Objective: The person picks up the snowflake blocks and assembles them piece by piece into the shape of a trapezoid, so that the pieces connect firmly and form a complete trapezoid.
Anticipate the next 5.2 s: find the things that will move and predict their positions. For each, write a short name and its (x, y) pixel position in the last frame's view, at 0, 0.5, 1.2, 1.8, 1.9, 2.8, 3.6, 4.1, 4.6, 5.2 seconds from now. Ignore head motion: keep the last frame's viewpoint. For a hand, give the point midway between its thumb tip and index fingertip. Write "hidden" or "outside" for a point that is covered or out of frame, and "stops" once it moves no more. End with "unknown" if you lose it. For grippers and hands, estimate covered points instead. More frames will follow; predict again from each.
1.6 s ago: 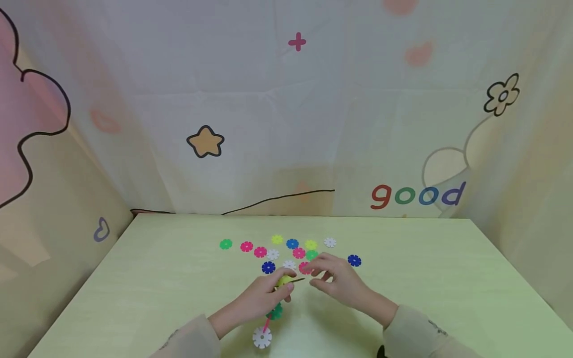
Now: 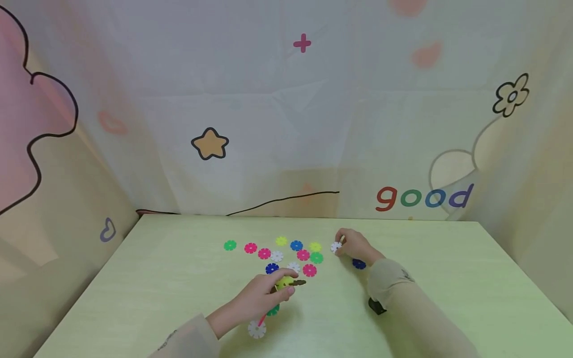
multicolored snowflake block chain: (278, 299) (278, 298) (283, 294) (291, 285) (292, 285) (295, 294) (298, 298) (294, 298) (286, 300) (282, 299)
white snowflake block: (336, 248) (341, 257) (327, 273) (319, 283) (319, 284) (316, 296) (320, 301) (318, 293) (311, 279) (308, 279)
left hand: (301, 277) (302, 276) (303, 274) (306, 278) (306, 278) (308, 292) (312, 296) (317, 289) (310, 276) (310, 269)
right hand: (338, 244) (341, 250) (326, 263) (319, 274) (318, 274) (318, 286) (320, 291) (318, 281) (344, 255) (359, 256)

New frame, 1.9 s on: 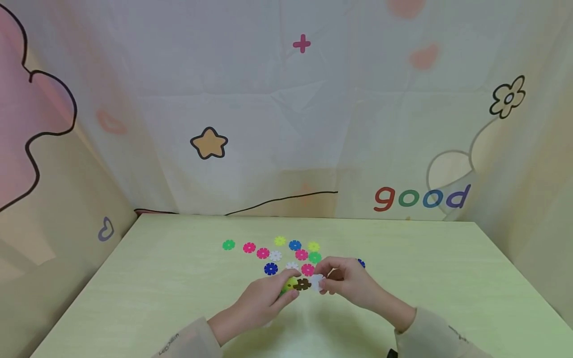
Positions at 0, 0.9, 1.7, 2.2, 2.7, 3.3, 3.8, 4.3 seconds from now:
multicolored snowflake block chain: (290, 284) (293, 293) (296, 297) (292, 297) (284, 299) (281, 298) (280, 296) (285, 284)
white snowflake block: (318, 282) (315, 295) (318, 299) (316, 292) (309, 278) (306, 278) (305, 277) (307, 282)
left hand: (305, 278) (306, 291) (310, 295) (315, 289) (308, 276) (308, 268) stops
right hand: (317, 274) (316, 285) (318, 290) (316, 280) (343, 255) (357, 256) (357, 259) (362, 255)

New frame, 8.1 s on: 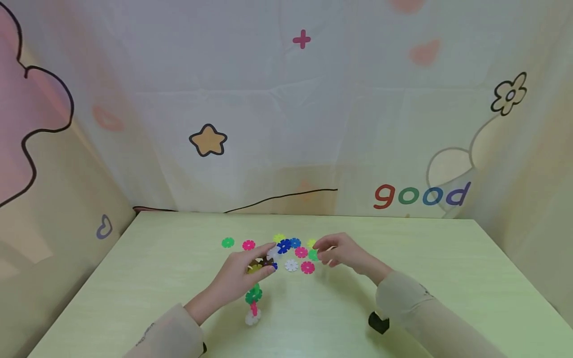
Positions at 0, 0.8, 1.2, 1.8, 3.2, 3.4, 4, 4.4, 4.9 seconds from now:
multicolored snowflake block chain: (257, 271) (251, 272) (252, 272) (253, 273) (268, 287) (270, 291) (274, 310) (273, 305) (267, 282)
white snowflake block: (274, 255) (269, 256) (270, 257) (271, 258) (291, 278) (292, 279) (293, 288) (291, 284) (270, 260)
dark blue snowflake block: (284, 246) (278, 248) (280, 249) (281, 251) (303, 275) (304, 277) (303, 286) (303, 281) (278, 249)
pink snowflake block: (308, 267) (308, 267) (306, 267) (313, 268) (320, 271) (319, 274) (316, 282) (313, 277) (283, 237)
left hand: (283, 253) (277, 254) (278, 255) (279, 257) (297, 274) (300, 273) (313, 281) (312, 275) (288, 243)
right hand: (318, 247) (312, 251) (308, 263) (314, 262) (320, 262) (320, 264) (318, 272) (315, 266) (319, 241)

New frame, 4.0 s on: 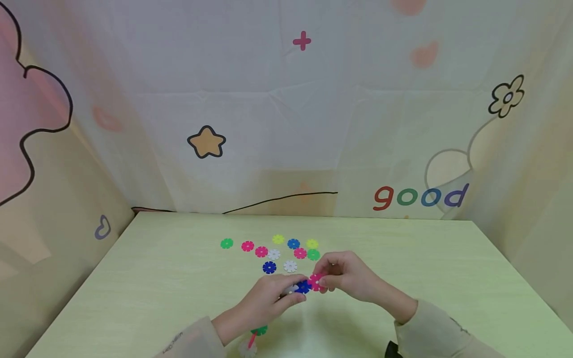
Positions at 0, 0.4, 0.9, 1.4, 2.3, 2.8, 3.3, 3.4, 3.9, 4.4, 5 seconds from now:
multicolored snowflake block chain: (273, 310) (272, 306) (266, 283) (261, 285) (264, 289) (266, 293) (270, 298) (271, 300) (273, 304) (277, 307) (282, 310)
white snowflake block: (292, 288) (290, 285) (269, 261) (268, 264) (267, 271) (269, 272) (270, 277) (271, 277) (273, 282) (277, 285) (283, 287)
dark blue snowflake block: (303, 286) (302, 282) (277, 250) (267, 249) (266, 253) (267, 255) (268, 261) (269, 261) (271, 264) (275, 266) (281, 269)
pink snowflake block: (316, 282) (313, 277) (283, 238) (270, 237) (268, 242) (267, 244) (268, 249) (268, 249) (270, 253) (274, 256) (280, 259)
light green snowflake block: (313, 255) (313, 255) (313, 255) (313, 255) (314, 261) (316, 264) (322, 263) (322, 262) (316, 258) (308, 262) (298, 265)
left hand: (312, 281) (311, 276) (287, 244) (278, 243) (278, 248) (277, 248) (277, 245) (278, 247) (281, 250) (285, 253) (289, 256)
right hand: (317, 273) (314, 267) (318, 242) (317, 245) (316, 255) (318, 257) (326, 255) (326, 254) (320, 250) (312, 254) (303, 257)

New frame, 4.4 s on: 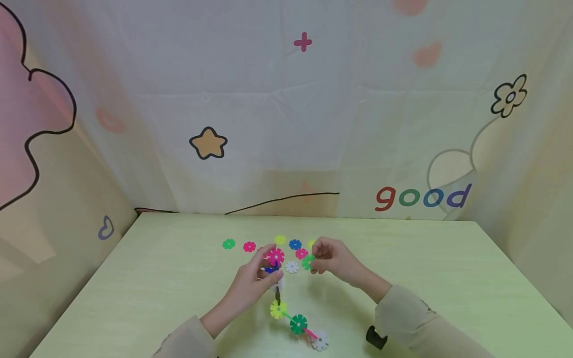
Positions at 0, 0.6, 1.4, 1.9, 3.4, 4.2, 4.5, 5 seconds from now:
multicolored snowflake block chain: (278, 307) (284, 310) (286, 311) (289, 311) (267, 291) (280, 297) (287, 298) (301, 299)
white snowflake block: (278, 285) (285, 287) (286, 287) (288, 286) (283, 272) (290, 274) (293, 273) (299, 273)
dark blue snowflake block: (277, 266) (282, 269) (284, 271) (286, 273) (291, 257) (294, 256) stops
pink snowflake block: (276, 257) (281, 260) (283, 260) (286, 260) (298, 250) stops
light green snowflake block: (309, 263) (299, 266) (297, 267) (300, 267) (316, 258) (312, 258) (308, 258) (306, 256)
left hand: (287, 253) (291, 256) (293, 256) (290, 256) (302, 245) (305, 246) (304, 244) (303, 241)
right hand: (313, 255) (305, 257) (303, 260) (305, 259) (320, 250) (317, 251) (313, 251) (311, 252)

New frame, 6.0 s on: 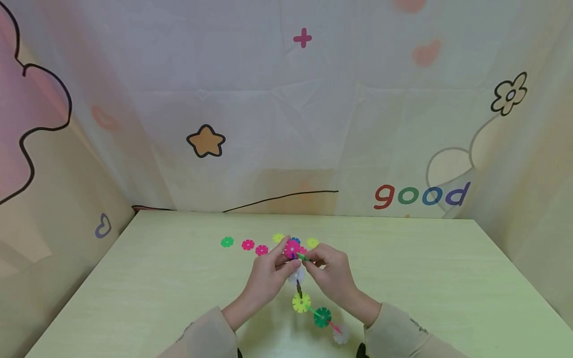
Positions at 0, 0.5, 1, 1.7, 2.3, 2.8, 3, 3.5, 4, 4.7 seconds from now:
multicolored snowflake block chain: (301, 300) (304, 302) (277, 297) (273, 301) (274, 302) (277, 301) (281, 301) (288, 299) (290, 300) (294, 302)
white snowflake block: (297, 276) (298, 279) (274, 275) (267, 280) (268, 280) (270, 282) (273, 281) (279, 281) (283, 284) (288, 288)
dark blue snowflake block: (294, 258) (294, 260) (271, 259) hidden hidden hidden hidden hidden hidden hidden
pink snowflake block: (292, 249) (291, 252) (267, 250) (261, 255) (261, 255) (263, 256) (264, 257) (268, 259) (272, 262) (275, 267)
light green snowflake block: (302, 257) (301, 259) (279, 261) (272, 264) (273, 264) (275, 266) (277, 265) (281, 266) (285, 269) (287, 273)
pink snowflake block: (303, 250) (303, 250) (303, 250) (300, 252) (305, 257) (310, 263) (305, 265) (297, 269) (298, 273) (299, 275)
left hand: (300, 244) (301, 248) (281, 248) (276, 251) (276, 251) (280, 253) (280, 256) (284, 260) (289, 257) (293, 267)
right hand: (306, 256) (304, 258) (306, 253) (304, 246) (308, 252) (314, 258) (309, 258) (301, 262) (301, 265) (302, 269)

